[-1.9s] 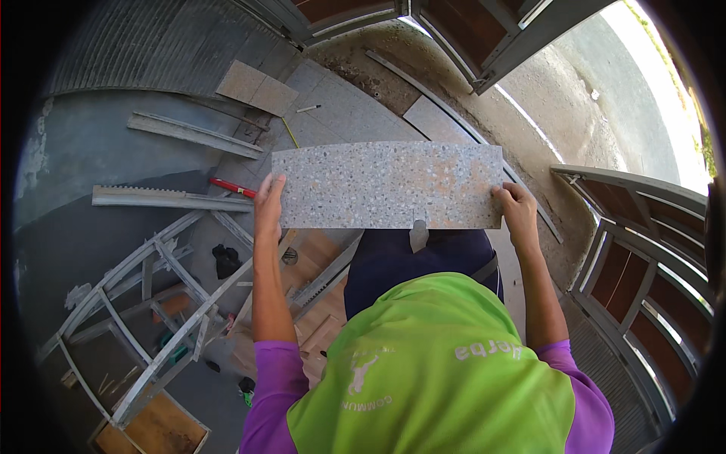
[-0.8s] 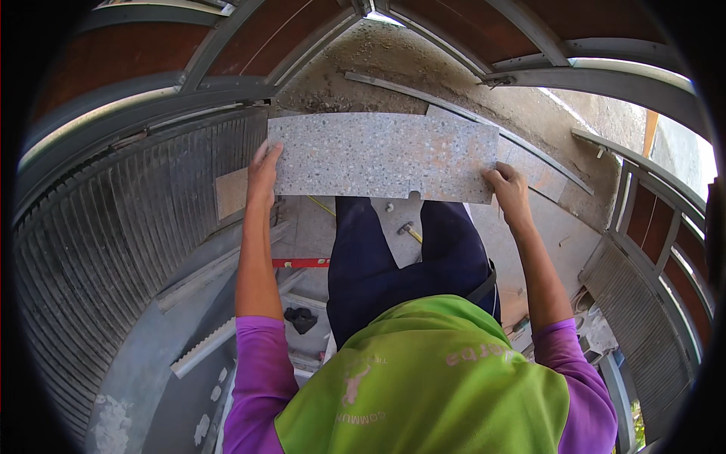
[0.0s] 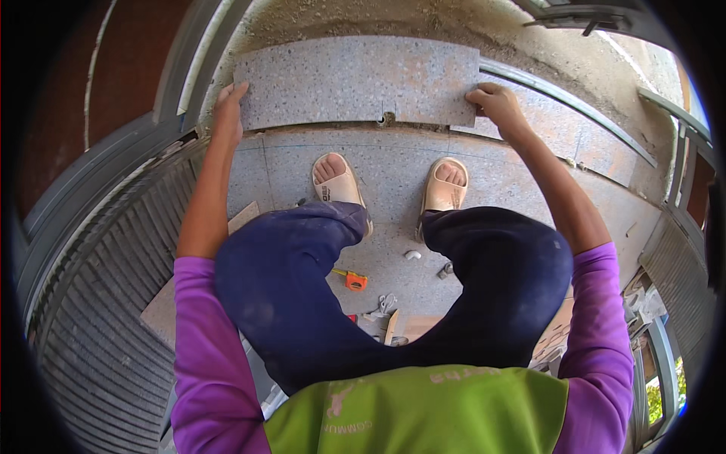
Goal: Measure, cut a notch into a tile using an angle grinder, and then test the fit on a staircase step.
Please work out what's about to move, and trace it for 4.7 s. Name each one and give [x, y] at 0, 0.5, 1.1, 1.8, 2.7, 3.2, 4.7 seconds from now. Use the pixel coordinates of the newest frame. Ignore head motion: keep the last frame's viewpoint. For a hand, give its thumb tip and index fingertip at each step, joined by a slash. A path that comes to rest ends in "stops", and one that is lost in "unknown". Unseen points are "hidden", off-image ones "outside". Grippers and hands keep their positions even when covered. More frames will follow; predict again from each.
left hand: [244, 81]/[244, 78] [263, 80]/[261, 77] [266, 89]/[261, 85] [263, 91]/[258, 86] [247, 85]/[248, 86] [245, 81]/[248, 82] [234, 86]/[237, 87]
right hand: [470, 93]/[470, 97] [452, 96]/[453, 99] [452, 100]/[454, 100] [454, 102]/[457, 104] [453, 98]/[459, 102] [458, 62]/[462, 60] [462, 60]/[455, 58]

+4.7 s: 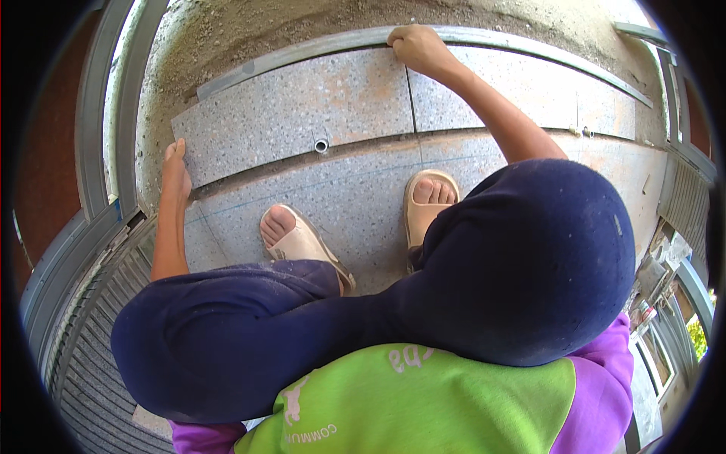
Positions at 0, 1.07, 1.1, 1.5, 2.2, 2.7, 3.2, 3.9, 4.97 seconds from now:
notched speckled grey tile: [293, 104] [291, 106] [292, 106] [289, 110] [289, 114] [291, 105] [288, 111] [281, 117] [232, 43]
left hand: [182, 138]/[188, 137] [177, 142]/[183, 140] [177, 141]/[183, 139] [179, 138]/[187, 137] [174, 136]/[185, 139] [170, 135]/[180, 141] [170, 134]/[179, 145] [167, 132]/[179, 138] [83, 120]/[110, 100]
right hand: [399, 42]/[393, 44] [407, 43]/[403, 41] [409, 42]/[405, 40] [411, 40]/[407, 38] [405, 42]/[405, 42] [405, 43]/[403, 41] [406, 44]/[405, 41] [401, 51]/[417, 61] outside

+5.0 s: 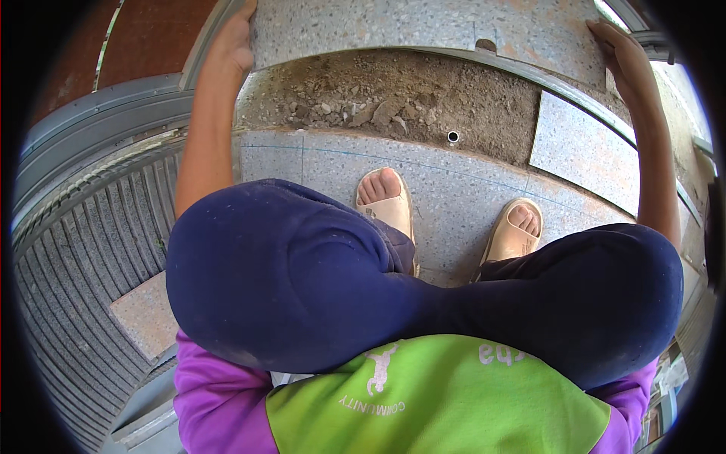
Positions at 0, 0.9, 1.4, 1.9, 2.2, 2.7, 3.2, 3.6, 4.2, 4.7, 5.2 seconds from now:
notched speckled grey tile: [429, 16] hidden hidden hidden [477, 45] [426, 84] [427, 88] [425, 91] [420, 100] [419, 99] [426, 96]
left hand: outside [362, 122]/[352, 116] [319, 118]/[320, 102] [341, 95]/[350, 81] [267, 22]/[300, 28] [294, 63]/[298, 66] [307, 64]/[306, 69] [305, 64]/[305, 69] [298, 70]/[303, 86] [303, 64]/[300, 82] [305, 59]/[303, 75]

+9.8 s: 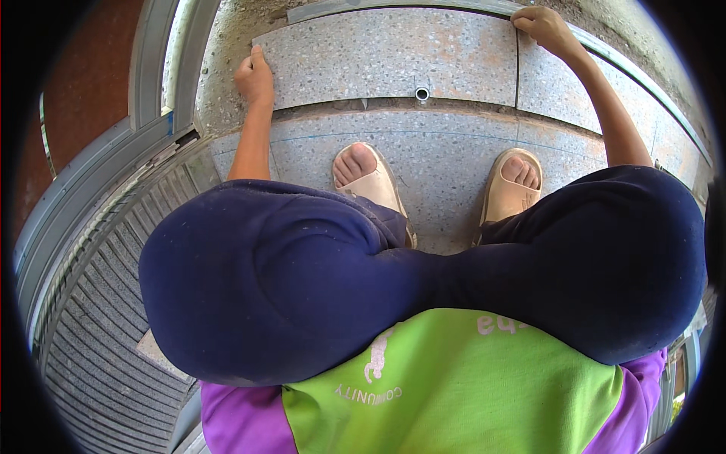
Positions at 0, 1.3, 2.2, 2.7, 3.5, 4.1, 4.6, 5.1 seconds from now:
right hand: [522, 23]/[519, 22] [520, 23]/[517, 23] [518, 22]/[516, 20] [518, 20]/[517, 24] [517, 20]/[514, 17] [517, 20]/[513, 17] [515, 22]/[513, 22] [509, 52]/[522, 78]

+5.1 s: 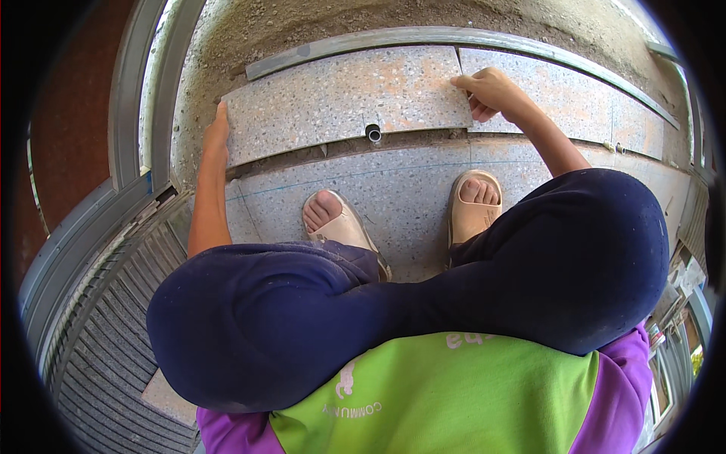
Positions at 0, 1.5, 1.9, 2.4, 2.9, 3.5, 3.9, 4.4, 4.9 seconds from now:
notched speckled grey tile: [346, 96] hidden hidden hidden hidden [691, 322] [687, 320] [674, 315] [642, 269]
right hand: [455, 77]/[471, 99] [654, 391]/[644, 386] [663, 373]/[655, 370] [550, 422]/[543, 423] [616, 380]/[612, 378] [664, 339]/[656, 337] [672, 318]/[665, 315] [672, 304]/[667, 302] [651, 261]/[646, 260]

